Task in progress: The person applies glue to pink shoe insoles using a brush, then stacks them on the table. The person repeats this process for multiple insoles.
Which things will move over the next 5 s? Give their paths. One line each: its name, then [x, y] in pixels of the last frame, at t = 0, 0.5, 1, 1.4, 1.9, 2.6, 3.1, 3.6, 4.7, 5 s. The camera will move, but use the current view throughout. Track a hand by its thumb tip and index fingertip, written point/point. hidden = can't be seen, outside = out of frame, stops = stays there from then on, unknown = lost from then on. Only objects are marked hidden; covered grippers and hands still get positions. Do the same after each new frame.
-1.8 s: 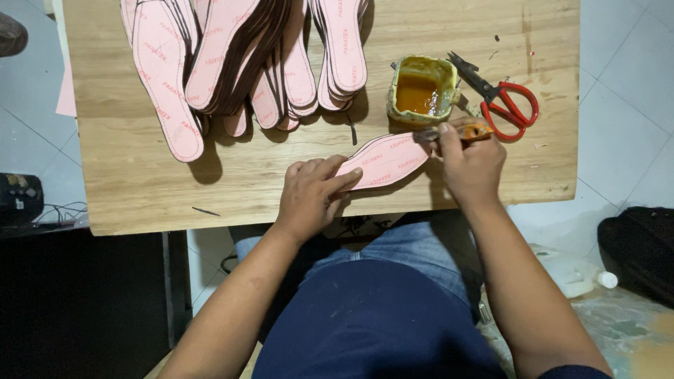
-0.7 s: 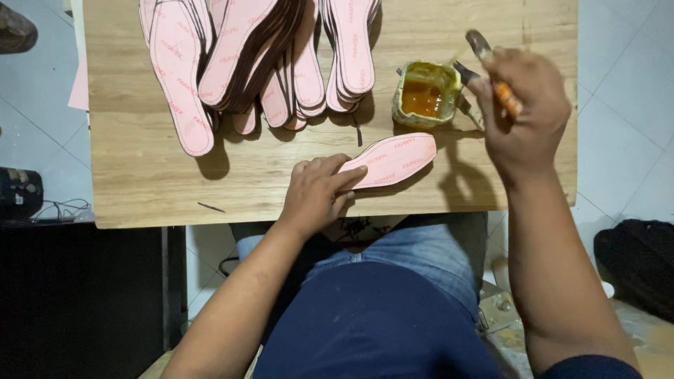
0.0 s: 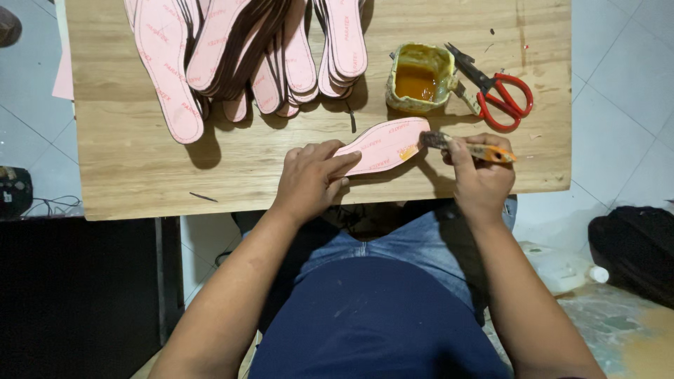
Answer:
orange-handled glue brush: [468, 147] [451, 151] [465, 124] [455, 126] [454, 117] [409, 122] [455, 113] [369, 137] [348, 143] [322, 141]
pink shoe insole: [369, 152] [367, 151] [367, 150] [366, 150] [367, 150] [364, 156] [364, 152] [354, 157] [372, 153] [374, 151]
left hand: [345, 185]/[358, 157] [344, 183]/[356, 155] [346, 184]/[356, 156] [346, 184]/[356, 157] [344, 185]/[356, 158] [346, 181]/[338, 155] [325, 190]/[335, 160] [315, 192]/[286, 161] [321, 184]/[294, 153] [318, 186]/[285, 149]
right hand: [456, 145]/[469, 142] [435, 149]/[448, 149] [454, 116]/[455, 125] [440, 119]/[457, 122] [437, 118]/[452, 114] [399, 122]/[406, 120] [441, 110]/[447, 111] [354, 141]/[366, 137] [334, 149]/[343, 147] [308, 149]/[315, 148]

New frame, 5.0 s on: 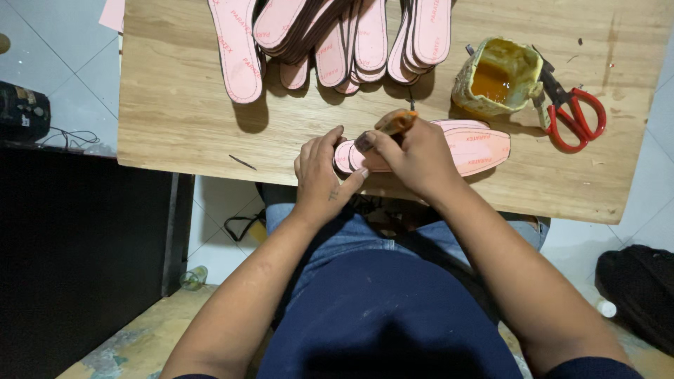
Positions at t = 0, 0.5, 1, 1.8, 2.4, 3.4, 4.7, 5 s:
orange-handled glue brush: [385, 128] [372, 173] [437, 164] [492, 175] [505, 172] [496, 159] [476, 187] [480, 175]
left hand: [364, 175]/[338, 130] [345, 179]/[339, 129] [361, 182]/[356, 123] [359, 177]/[357, 128] [360, 178]/[357, 131] [359, 176]/[356, 131] [358, 176]/[350, 124] [359, 175]/[355, 123]
right hand: [370, 135]/[375, 135] [366, 183]/[361, 168] [425, 171]/[424, 157] [476, 175]/[482, 165] [488, 166]/[495, 163] [484, 151]/[489, 152] [461, 179]/[467, 179] [462, 170]/[468, 170]

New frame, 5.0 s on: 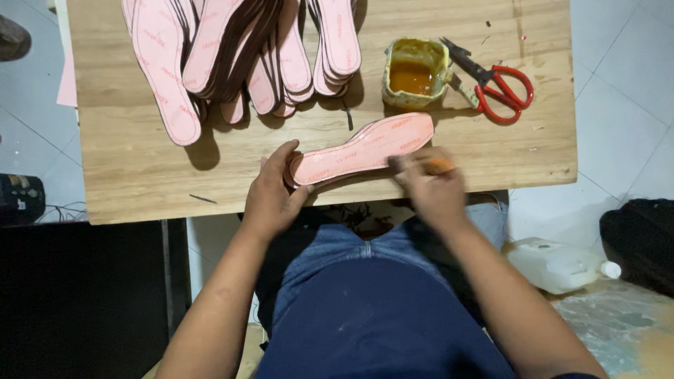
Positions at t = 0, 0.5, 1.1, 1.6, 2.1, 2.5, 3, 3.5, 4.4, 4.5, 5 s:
orange-handled glue brush: [421, 164] [436, 145] [505, 131] [506, 148] [510, 161] [520, 164] [519, 162] [516, 161] [434, 61] [435, 56] [479, 112]
pink shoe insole: [364, 153] [349, 160] [344, 165] [388, 52] outside outside outside outside outside outside hidden
left hand: [309, 188]/[293, 142] [297, 190]/[282, 146] [291, 198]/[272, 153] [331, 100]/[295, 48] outside outside outside outside [329, 184]/[330, 157] [325, 183]/[328, 160] [320, 182]/[325, 159]
right hand: [404, 163]/[409, 163] [429, 145]/[432, 142] [502, 124]/[502, 123] [510, 143]/[505, 141] [514, 156]/[509, 152] [522, 160]/[517, 154] [521, 159]/[516, 154] [518, 158]/[513, 153] [421, 66]/[429, 51] [424, 60]/[431, 48] [471, 107]/[470, 106]

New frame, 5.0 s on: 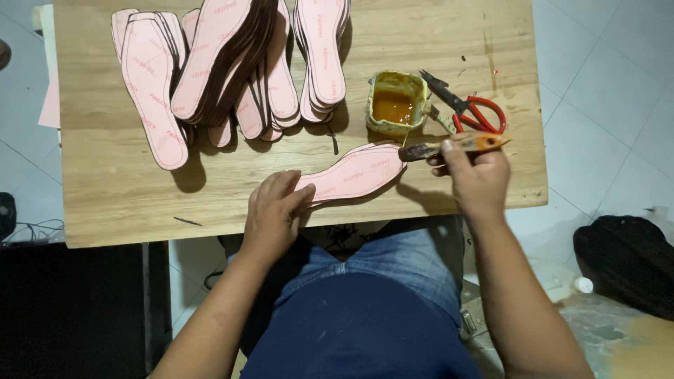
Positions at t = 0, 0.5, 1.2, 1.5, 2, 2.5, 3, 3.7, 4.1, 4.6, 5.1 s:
orange-handled glue brush: [454, 147] [437, 158] [420, 176] [445, 155] [418, 138] [364, 159] [304, 182] [313, 195] [340, 201] [421, 148] [366, 181]
left hand: [306, 209]/[311, 188] [306, 209]/[311, 188] [306, 207]/[312, 187] [316, 209]/[323, 189] [318, 209]/[322, 189] [306, 213]/[275, 182] [298, 214]/[256, 182] [291, 220]/[255, 181] [277, 199]/[257, 174] [297, 222]/[275, 176] [295, 219]/[277, 176]
right hand: [447, 143]/[446, 140] [430, 156]/[431, 156] [410, 182]/[413, 173] [435, 155]/[437, 158] [410, 141]/[414, 137] [356, 164]/[359, 161] [292, 186]/[302, 180] [313, 208]/[305, 196] [336, 212]/[333, 199] [411, 148]/[414, 147] [358, 179]/[361, 176]

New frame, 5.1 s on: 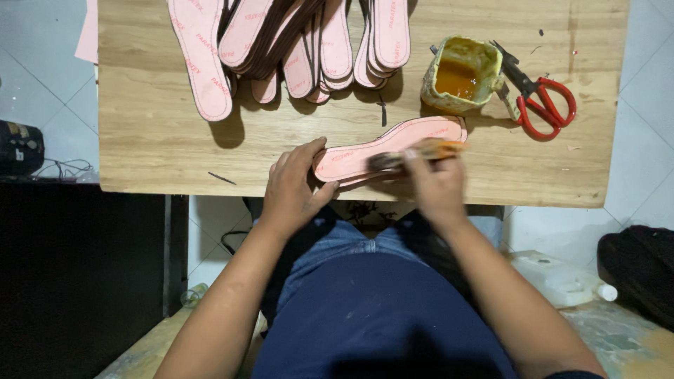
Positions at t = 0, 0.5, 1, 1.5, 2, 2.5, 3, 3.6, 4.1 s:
orange-handled glue brush: [415, 156] [409, 177] [403, 192] [385, 179] [392, 192] [476, 154] [521, 152] [579, 170] [582, 189]
pink shoe insole: [390, 149] [391, 152] [393, 152] [392, 151] [396, 152] [388, 168] [382, 173] outside outside
left hand: [334, 187]/[321, 140] [335, 189]/[325, 144] [335, 189]/[325, 147] [336, 188]/[326, 145] [339, 192]/[329, 149] [329, 211]/[321, 172] [310, 209]/[303, 179] [450, 88]/[460, 64] outside
right hand: [408, 153]/[410, 150] [399, 180]/[403, 174] [399, 192]/[404, 182] [378, 180]/[382, 171] [387, 196]/[392, 186] [477, 150]/[484, 143] [521, 145]/[520, 142] [590, 168]/[587, 160] [589, 189]/[586, 180]

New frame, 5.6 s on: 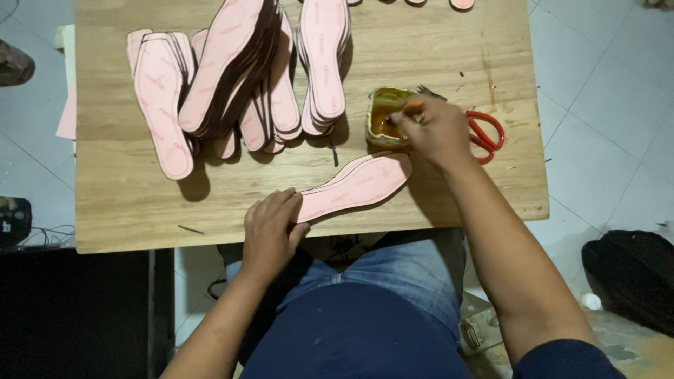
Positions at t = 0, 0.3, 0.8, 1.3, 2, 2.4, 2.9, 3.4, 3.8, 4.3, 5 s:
orange-handled glue brush: [406, 112] [435, 136] [426, 163] [440, 169] [437, 163] [390, 169] [437, 168] [444, 174] [403, 208] [404, 196] [382, 176]
pink shoe insole: [351, 191] [351, 188] [342, 195] [345, 196] [352, 196] [348, 198] [353, 196] [358, 191] [362, 189] stops
left hand: [306, 229]/[297, 197] [305, 228]/[297, 198] [293, 229]/[286, 202] [294, 230]/[287, 203] [303, 231]/[296, 204] [302, 231]/[296, 205] [302, 231]/[297, 204] [313, 229]/[305, 202] [316, 226]/[308, 199] stops
right hand: [392, 110]/[401, 100] [432, 134]/[440, 129] [426, 159]/[428, 158] [431, 171]/[436, 168] [429, 162]/[436, 161] [382, 175]/[387, 166] [430, 167]/[437, 162] [438, 172]/[439, 174] [396, 205]/[406, 204] [395, 195]/[403, 191] [371, 176]/[380, 175]

